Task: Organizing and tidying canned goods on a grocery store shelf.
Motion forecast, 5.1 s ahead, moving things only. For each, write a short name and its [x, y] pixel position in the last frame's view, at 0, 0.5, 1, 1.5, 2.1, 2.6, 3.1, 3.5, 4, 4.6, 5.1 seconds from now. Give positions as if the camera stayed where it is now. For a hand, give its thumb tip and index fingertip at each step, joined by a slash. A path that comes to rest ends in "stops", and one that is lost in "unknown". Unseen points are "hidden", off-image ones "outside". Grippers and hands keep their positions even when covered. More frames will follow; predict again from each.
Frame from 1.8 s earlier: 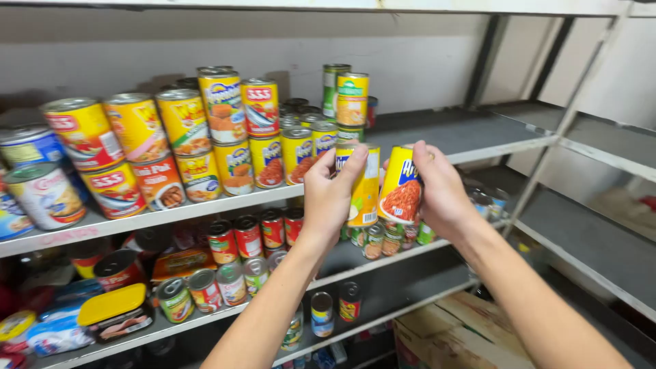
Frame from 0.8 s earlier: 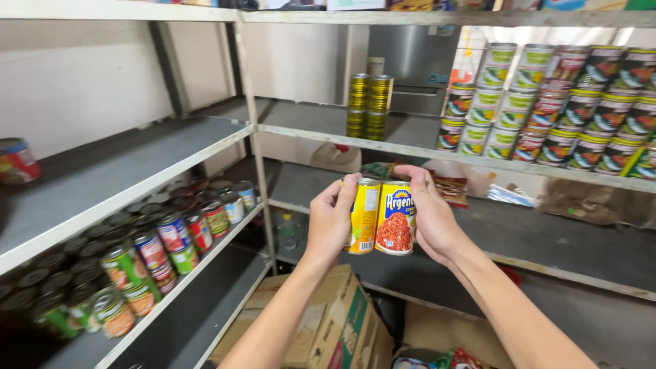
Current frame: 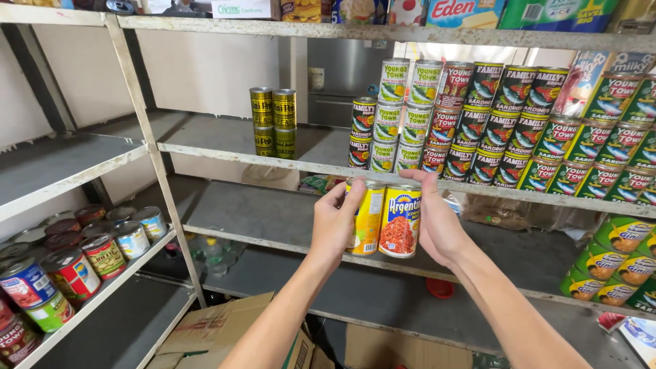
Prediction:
yellow Argentina corned beef can: [366, 218] [344, 200] [318, 164] [312, 132] [319, 137] [319, 142] stops
yellow Argentina corned beef can: [400, 220] [372, 201] [347, 168] [349, 139] [320, 114] [307, 97] [311, 97] [314, 101] stops
left hand: [359, 184]/[370, 184] [331, 172]/[350, 168] [332, 159]/[322, 141] [332, 132]/[324, 115] [337, 143]/[328, 125] [335, 142]/[332, 129] stops
right hand: [434, 174]/[398, 174] [380, 180]/[379, 166] [363, 153]/[367, 145] [368, 134]/[377, 121] [342, 124]/[352, 96] [326, 106]/[330, 87] [327, 103]/[328, 85] [329, 106]/[330, 89] stops

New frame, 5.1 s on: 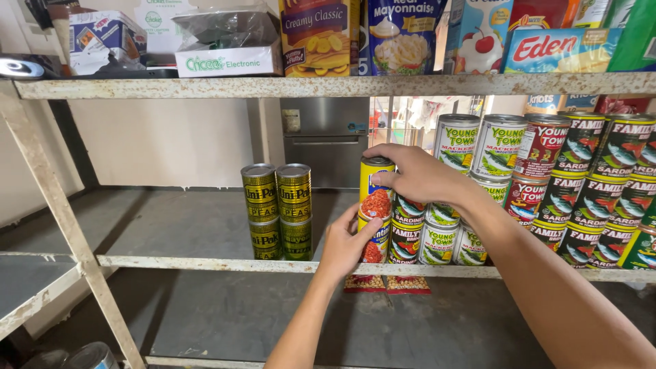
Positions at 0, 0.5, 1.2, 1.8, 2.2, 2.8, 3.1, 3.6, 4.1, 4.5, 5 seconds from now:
yellow Argentina corned beef can: [374, 240] [376, 239] [388, 237] [427, 238] hidden hidden hidden hidden hidden hidden hidden
yellow Argentina corned beef can: [377, 188] [379, 189] [409, 185] [494, 193] [494, 193] hidden hidden hidden hidden hidden hidden
left hand: [378, 221]/[373, 204] [381, 221]/[375, 202] [386, 222]/[374, 201] [359, 217]/[335, 201] [333, 273]/[332, 262] outside outside unknown
right hand: [376, 178]/[366, 155] [378, 179]/[370, 154] [402, 160]/[399, 138] [427, 177]/[419, 160] [412, 224]/[403, 216] outside outside unknown

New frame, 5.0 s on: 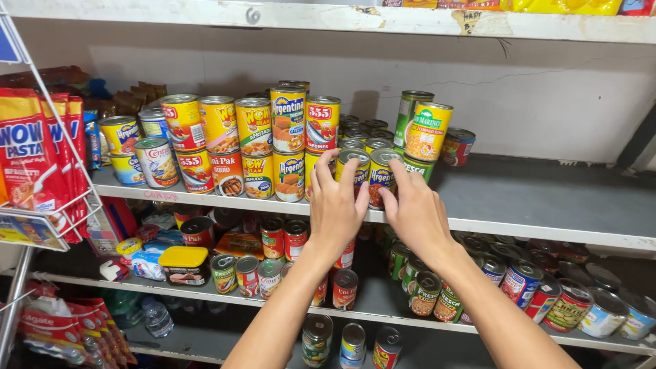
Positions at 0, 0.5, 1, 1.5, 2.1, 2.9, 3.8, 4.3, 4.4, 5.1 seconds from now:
yellow Argentina corned beef can: [353, 175] [349, 176] [350, 171] [358, 167] [358, 171] [353, 172] [340, 167] [397, 181] [420, 187] outside
yellow Argentina corned beef can: [384, 178] [378, 178] [380, 179] [381, 178] [380, 181] [380, 181] [375, 176] [452, 187] [482, 200] outside
left hand: [364, 185]/[355, 159] [363, 180]/[354, 159] [364, 181]/[352, 162] [371, 179]/[359, 157] [372, 178]/[359, 158] [365, 174]/[336, 150] [355, 171]/[319, 151] [406, 175]/[374, 137] [429, 179]/[403, 140] outside
right hand: [383, 192]/[392, 162] [375, 189]/[387, 158] [378, 179]/[388, 160] [377, 181]/[385, 157] [402, 186]/[432, 157] [418, 185]/[433, 170] [363, 190]/[396, 152] [426, 193]/[490, 170] [454, 202]/[521, 181] outside

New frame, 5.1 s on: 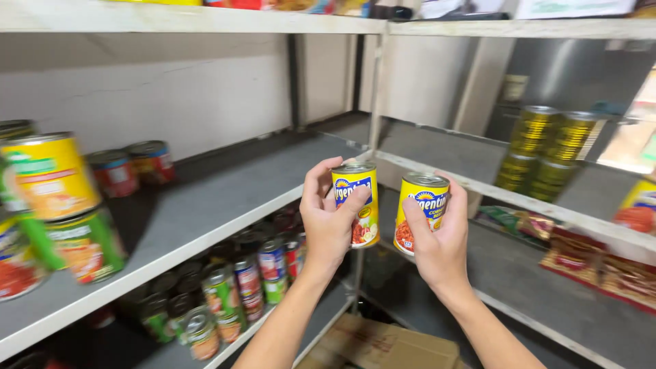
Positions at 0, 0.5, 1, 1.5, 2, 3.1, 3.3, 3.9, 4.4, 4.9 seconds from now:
yellow Argentina corned beef can: [356, 205] [506, 201] [571, 188] [577, 186] [574, 188] [577, 186] [574, 187] [590, 189] stops
yellow Argentina corned beef can: [420, 214] [605, 201] outside outside outside outside outside outside stops
left hand: [364, 189]/[340, 161] [526, 186]/[495, 156] [593, 176]/[567, 149] [596, 179]/[581, 153] [592, 182]/[578, 157] [596, 194]/[578, 162] [596, 205]/[562, 166] [621, 175]/[590, 140] [616, 171]/[589, 145] [618, 172]/[593, 147]
right hand: [409, 202]/[432, 177] [581, 187]/[615, 162] outside outside outside [634, 157]/outside [622, 152]/[654, 121] [608, 138]/[647, 113] [646, 152]/[653, 122] [651, 156]/outside

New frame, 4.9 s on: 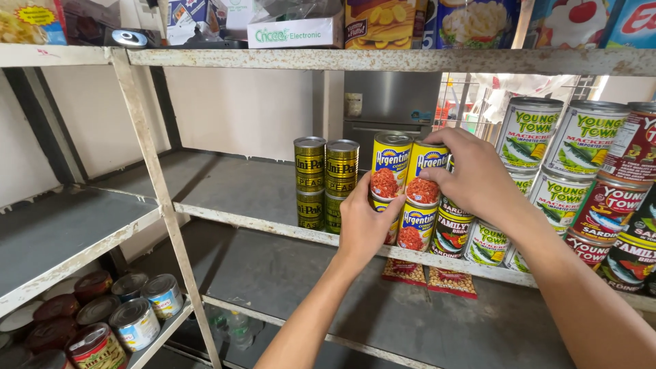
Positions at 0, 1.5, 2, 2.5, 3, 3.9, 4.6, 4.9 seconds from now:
olive Uni-Pak peas can: [310, 164] [310, 164] [310, 164] [310, 164] [310, 164] [313, 161] [320, 160] [325, 160]
olive Uni-Pak peas can: [341, 167] [341, 167] [341, 167] [341, 167] [341, 167] [344, 167] [351, 166] [358, 163]
olive Uni-Pak peas can: [335, 213] [335, 213] [335, 213] [335, 213] [335, 213] [342, 210] [347, 211] [353, 210]
left hand: [403, 195]/[381, 170] [399, 195]/[371, 175] [399, 196]/[370, 176] [395, 217]/[360, 190] [325, 205]/[272, 172] [332, 205]/[320, 174] [341, 209]/[327, 174] [315, 213]/[287, 173]
right hand: [425, 175]/[431, 143] [422, 173]/[441, 148] [420, 174]/[441, 146] [424, 179]/[448, 146] [418, 200]/[428, 186] [341, 173]/[349, 146] [344, 173]/[341, 117] [348, 236]/[359, 198]

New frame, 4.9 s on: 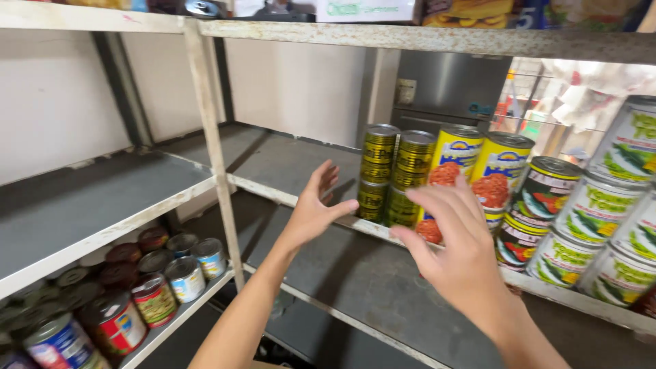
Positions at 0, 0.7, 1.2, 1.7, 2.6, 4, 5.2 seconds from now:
left hand: [355, 205]/[329, 162] [71, 349]/[23, 287] outside unknown
right hand: [393, 232]/[411, 196] [225, 280]/[236, 258] outside outside outside unknown

